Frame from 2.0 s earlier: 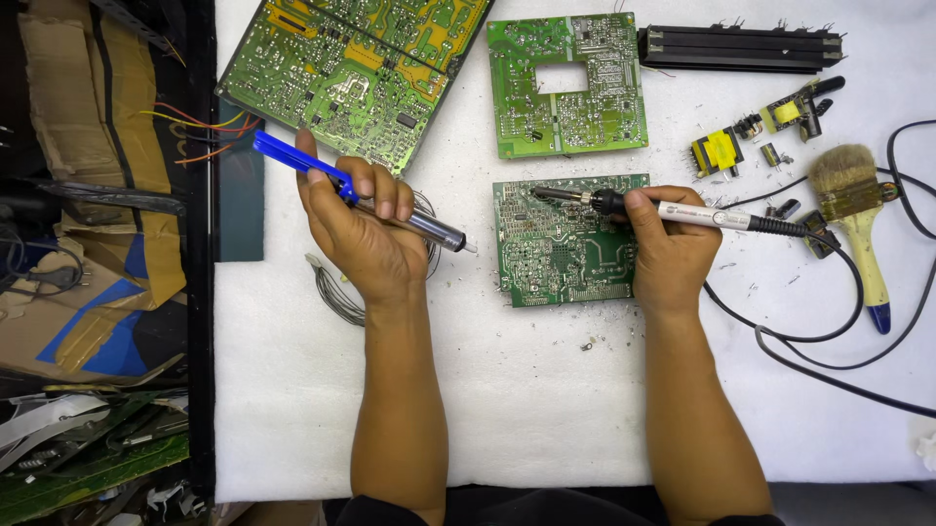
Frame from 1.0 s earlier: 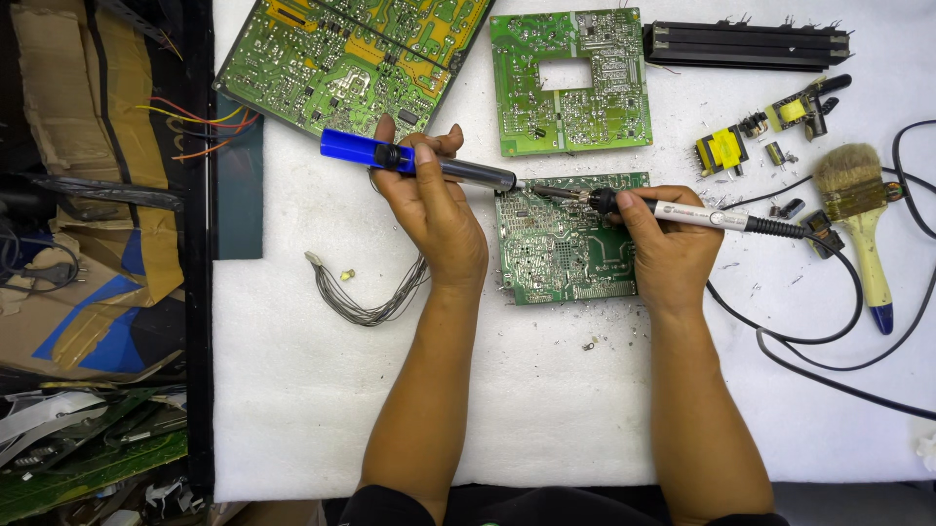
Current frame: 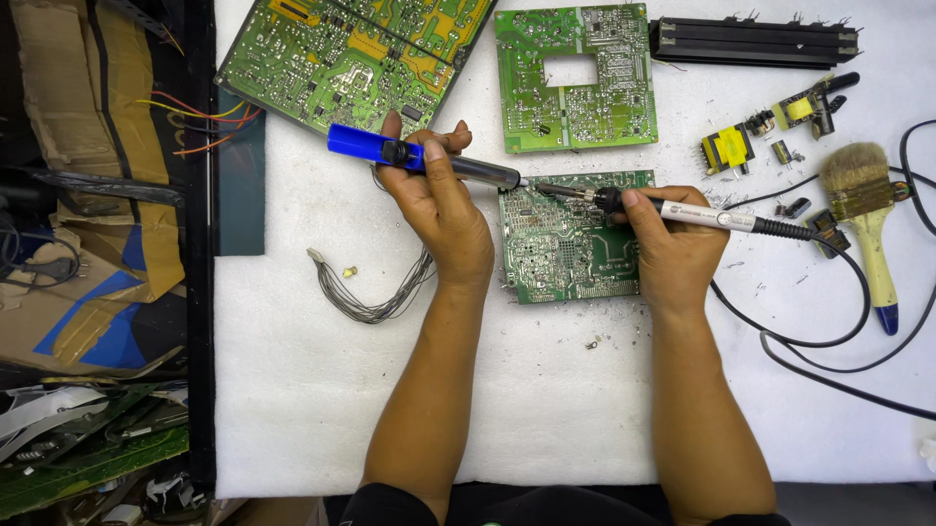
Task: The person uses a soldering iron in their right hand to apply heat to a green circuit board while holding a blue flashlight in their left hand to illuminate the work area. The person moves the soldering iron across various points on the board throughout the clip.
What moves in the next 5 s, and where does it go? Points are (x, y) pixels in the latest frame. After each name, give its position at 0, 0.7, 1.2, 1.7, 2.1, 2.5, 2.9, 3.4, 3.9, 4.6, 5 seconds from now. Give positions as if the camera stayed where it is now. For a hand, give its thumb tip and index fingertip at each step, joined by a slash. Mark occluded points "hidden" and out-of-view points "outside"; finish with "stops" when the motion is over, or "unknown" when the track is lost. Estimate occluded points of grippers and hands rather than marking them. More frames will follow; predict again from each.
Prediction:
blue and silver desoldering pump: (426, 158) (425, 157) (424, 157) (438, 157) (446, 157) (374, 185) (372, 180) (411, 159) (436, 154) (446, 153) (478, 154)
soldering iron with white handle: (668, 209) (672, 209) (667, 207) (683, 207) (686, 208) (689, 209) (685, 209) (680, 208) (678, 207) (679, 205) (698, 203)
left hand: (430, 149)/(394, 122) (431, 147)/(390, 119) (431, 148)/(390, 120) (454, 149)/(414, 117) (449, 154)/(430, 112) (301, 169)/(358, 128) (321, 165)/(323, 119) (401, 154)/(383, 118) (435, 150)/(414, 117) (450, 149)/(429, 120) (482, 152)/(473, 117)
right hand: (625, 191)/(638, 194) (632, 190)/(642, 194) (623, 191)/(637, 196) (647, 181)/(652, 188) (655, 182)/(658, 192) (659, 182)/(660, 194) (651, 182)/(655, 195) (645, 183)/(651, 193) (636, 184)/(647, 192) (636, 184)/(647, 190) (673, 177)/(674, 189)

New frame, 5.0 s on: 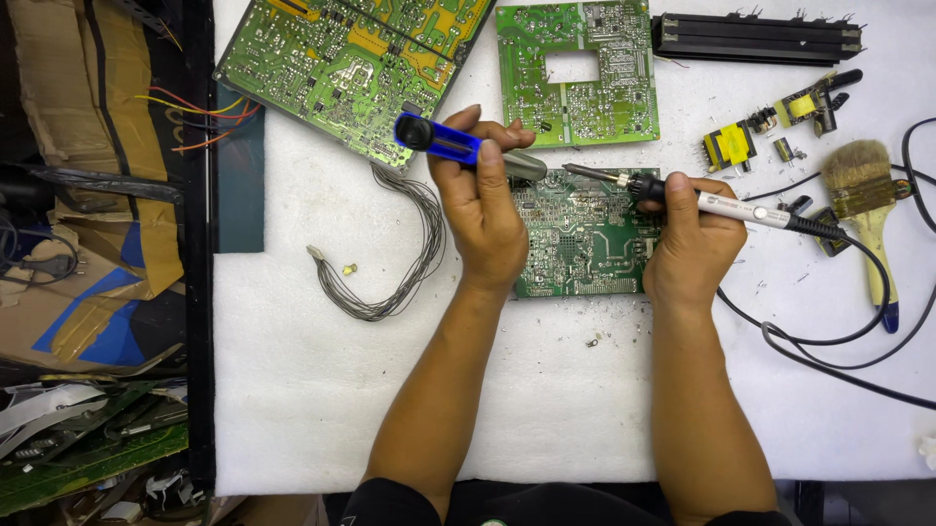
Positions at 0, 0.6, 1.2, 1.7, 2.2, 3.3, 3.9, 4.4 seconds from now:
blue and silver desoldering pump: (478, 150) (376, 175) (406, 158) (449, 149) (454, 149) (375, 172) (417, 154) (462, 146)
left hand: (482, 149)/(473, 113) (320, 154)/(358, 117) (369, 159)/(386, 114) (459, 149)/(439, 114) (463, 148)/(445, 114) (326, 153)/(341, 114) (394, 153)/(388, 112) (472, 148)/(445, 111)
right hand: (674, 174)/(675, 186) (663, 178)/(665, 191) (660, 178)/(663, 191) (648, 177)/(657, 190) (648, 177)/(658, 189) (670, 178)/(672, 192) (664, 180)/(671, 193) (653, 182)/(669, 188)

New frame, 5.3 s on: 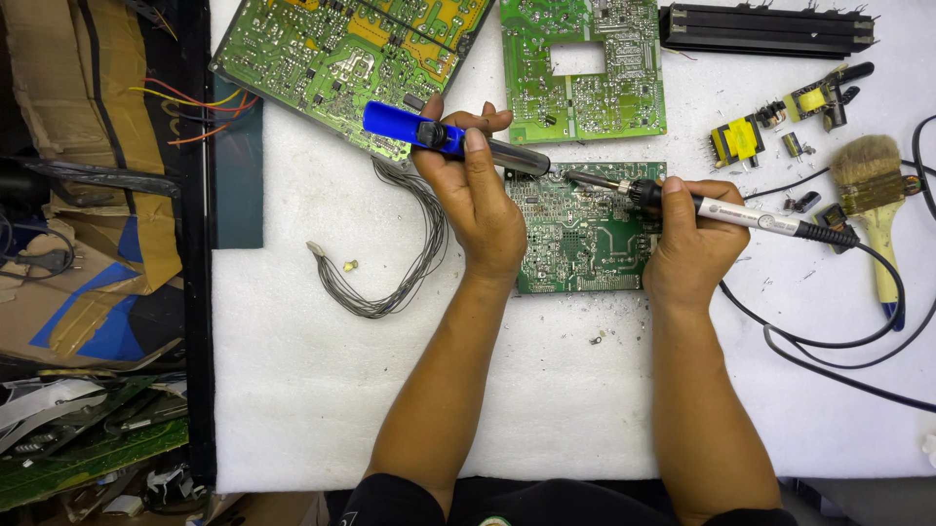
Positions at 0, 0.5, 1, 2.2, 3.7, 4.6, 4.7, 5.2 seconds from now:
blue and silver desoldering pump: (459, 140) (459, 140) (461, 141) (464, 140) (435, 148) (382, 155) (387, 148) (389, 138)
soldering iron with white handle: (701, 207) (699, 208) (693, 210) (693, 211) (742, 194) (779, 192) (784, 188) (763, 188)
left hand: (470, 141)/(438, 104) (470, 141)/(438, 103) (473, 141)/(441, 105) (476, 140)/(443, 104) (406, 144)/(439, 108) (342, 151)/(337, 93) (381, 143)/(352, 96) (391, 129)/(363, 96)
right hand: (676, 180)/(686, 190) (670, 180)/(684, 190) (652, 184)/(671, 191) (653, 183)/(669, 192) (754, 170)/(724, 193) (797, 166)/(754, 176) (800, 172)/(764, 171) (768, 170)/(739, 167)

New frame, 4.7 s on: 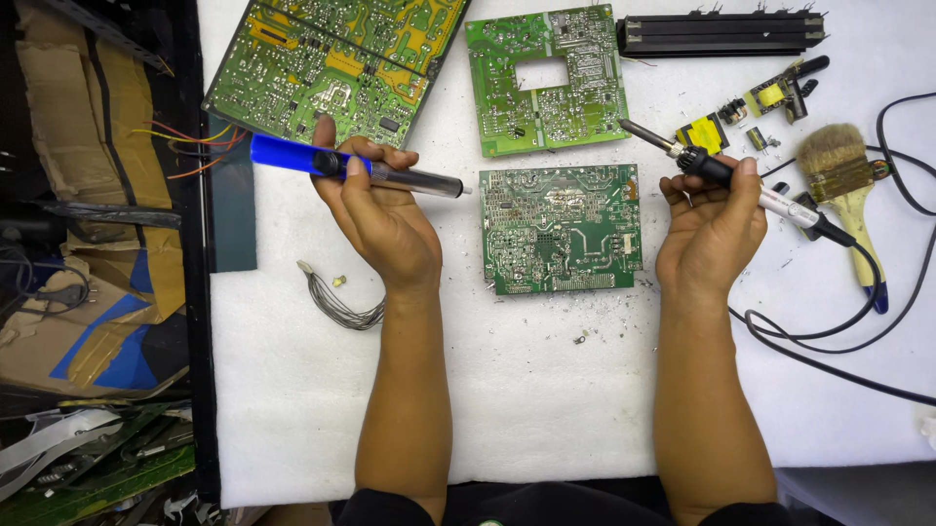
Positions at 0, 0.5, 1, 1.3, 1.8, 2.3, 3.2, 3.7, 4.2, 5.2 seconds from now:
blue and silver desoldering pump: (360, 169) (358, 161) (427, 162) (465, 170) (428, 202) (389, 172) (461, 154) (466, 148) (456, 147) (433, 152)
soldering iron with white handle: (739, 181) (719, 182) (727, 189) (700, 193) (683, 202) (720, 188) (699, 181) (693, 181) (675, 182) (691, 187)
dark green circuit board: (562, 229) (558, 230) (543, 240) (548, 242) (540, 240) (529, 221) stops
left hand: (352, 165)/(324, 125) (358, 152)/(332, 124) (427, 155)/(403, 120) (473, 159)/(458, 128) (430, 175)/(436, 154) (386, 156)/(374, 137) (463, 138)/(446, 118) (473, 133)/(451, 110) (463, 131)/(442, 109) (429, 139)/(409, 119)
right hand: (750, 164)/(719, 166) (720, 165)/(695, 164) (716, 157)/(699, 167) (693, 169)/(670, 177) (687, 182)/(659, 182) (717, 160)/(694, 169) (682, 157)/(671, 169) (673, 156)/(664, 168) (646, 162)/(650, 166) (664, 161)/(664, 171)

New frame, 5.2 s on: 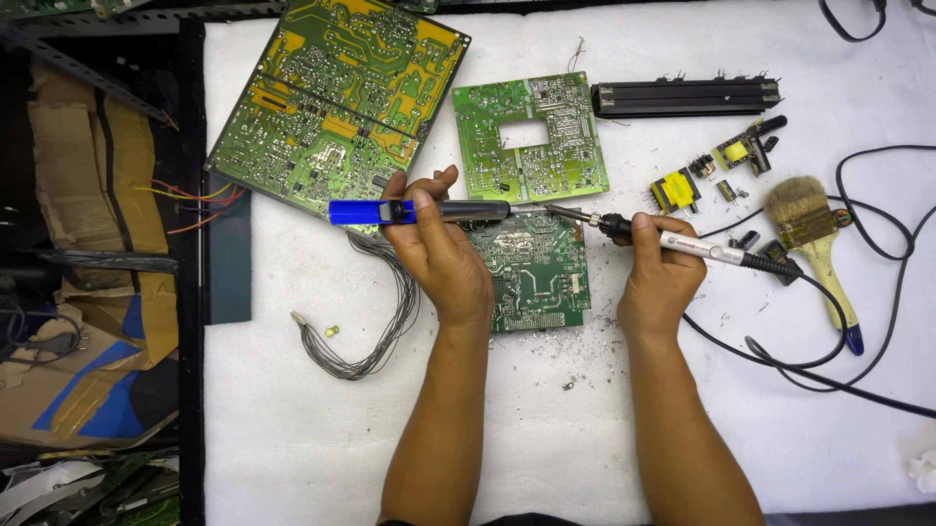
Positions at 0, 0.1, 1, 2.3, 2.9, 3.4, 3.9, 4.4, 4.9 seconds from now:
blue and silver desoldering pump: (421, 212) (428, 209) (439, 205) (399, 240) (399, 218) (443, 202) (449, 200) (460, 201) (471, 201)
soldering iron with white handle: (665, 238) (663, 240) (659, 238) (675, 237) (666, 235) (658, 237) (653, 242) (688, 237) (686, 237)
left hand: (417, 200)/(399, 181) (425, 198)/(407, 179) (439, 193)/(420, 172) (301, 265)/(410, 234) (357, 211)/(363, 173) (416, 202)/(417, 165) (430, 198)/(424, 163) (463, 192)/(441, 162) (474, 190)/(455, 160)
right hand: (639, 214)/(640, 223) (635, 215)/(638, 224) (635, 216)/(633, 227) (652, 211)/(649, 222) (640, 213)/(640, 223) (628, 215)/(631, 224) (625, 220)/(630, 226) (666, 212)/(665, 220) (661, 212)/(660, 223)

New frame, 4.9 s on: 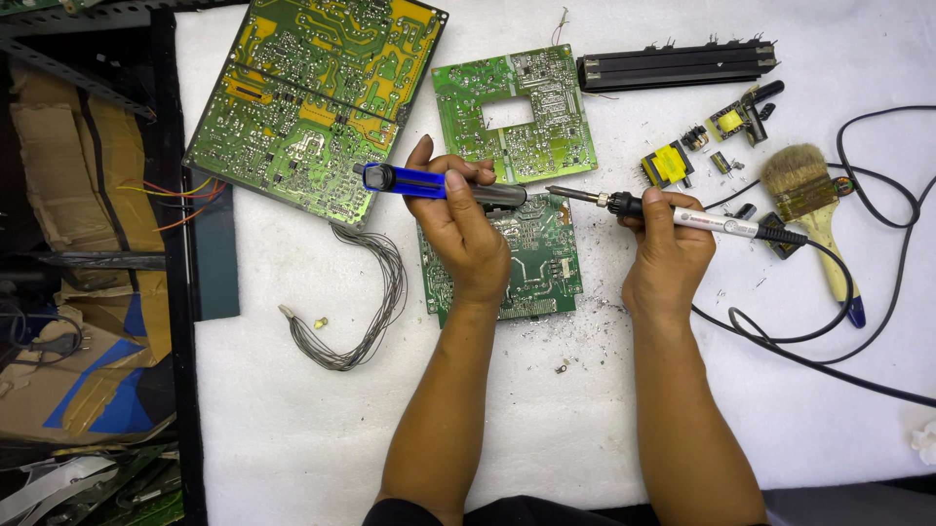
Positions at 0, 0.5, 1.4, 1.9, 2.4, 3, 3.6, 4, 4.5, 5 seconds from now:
blue and silver desoldering pump: (448, 187) (392, 223) (344, 238) (398, 228) (377, 226) (353, 227) (331, 231) (325, 233) (399, 235) (402, 235)
soldering iron with white handle: (676, 215) (682, 215) (727, 208) (702, 207) (683, 208) (682, 212) (665, 232) (618, 239) (684, 221) (685, 218)
left hand: (450, 176)/(430, 145) (309, 211)/(401, 209) (338, 226)/(302, 200) (402, 220)/(374, 182) (384, 217)/(355, 179) (358, 217)/(330, 184) (331, 222)/(302, 189) (324, 223)/(295, 192) (405, 230)/(376, 189) (407, 229)/(377, 189)
right hand: (650, 190)/(649, 201) (657, 191)/(655, 203) (711, 183)/(697, 203) (683, 183)/(674, 206) (662, 185)/(654, 207) (645, 191)/(646, 208) (643, 209)/(645, 219) (581, 224)/(601, 225) (661, 199)/(660, 209) (660, 199)/(661, 207)

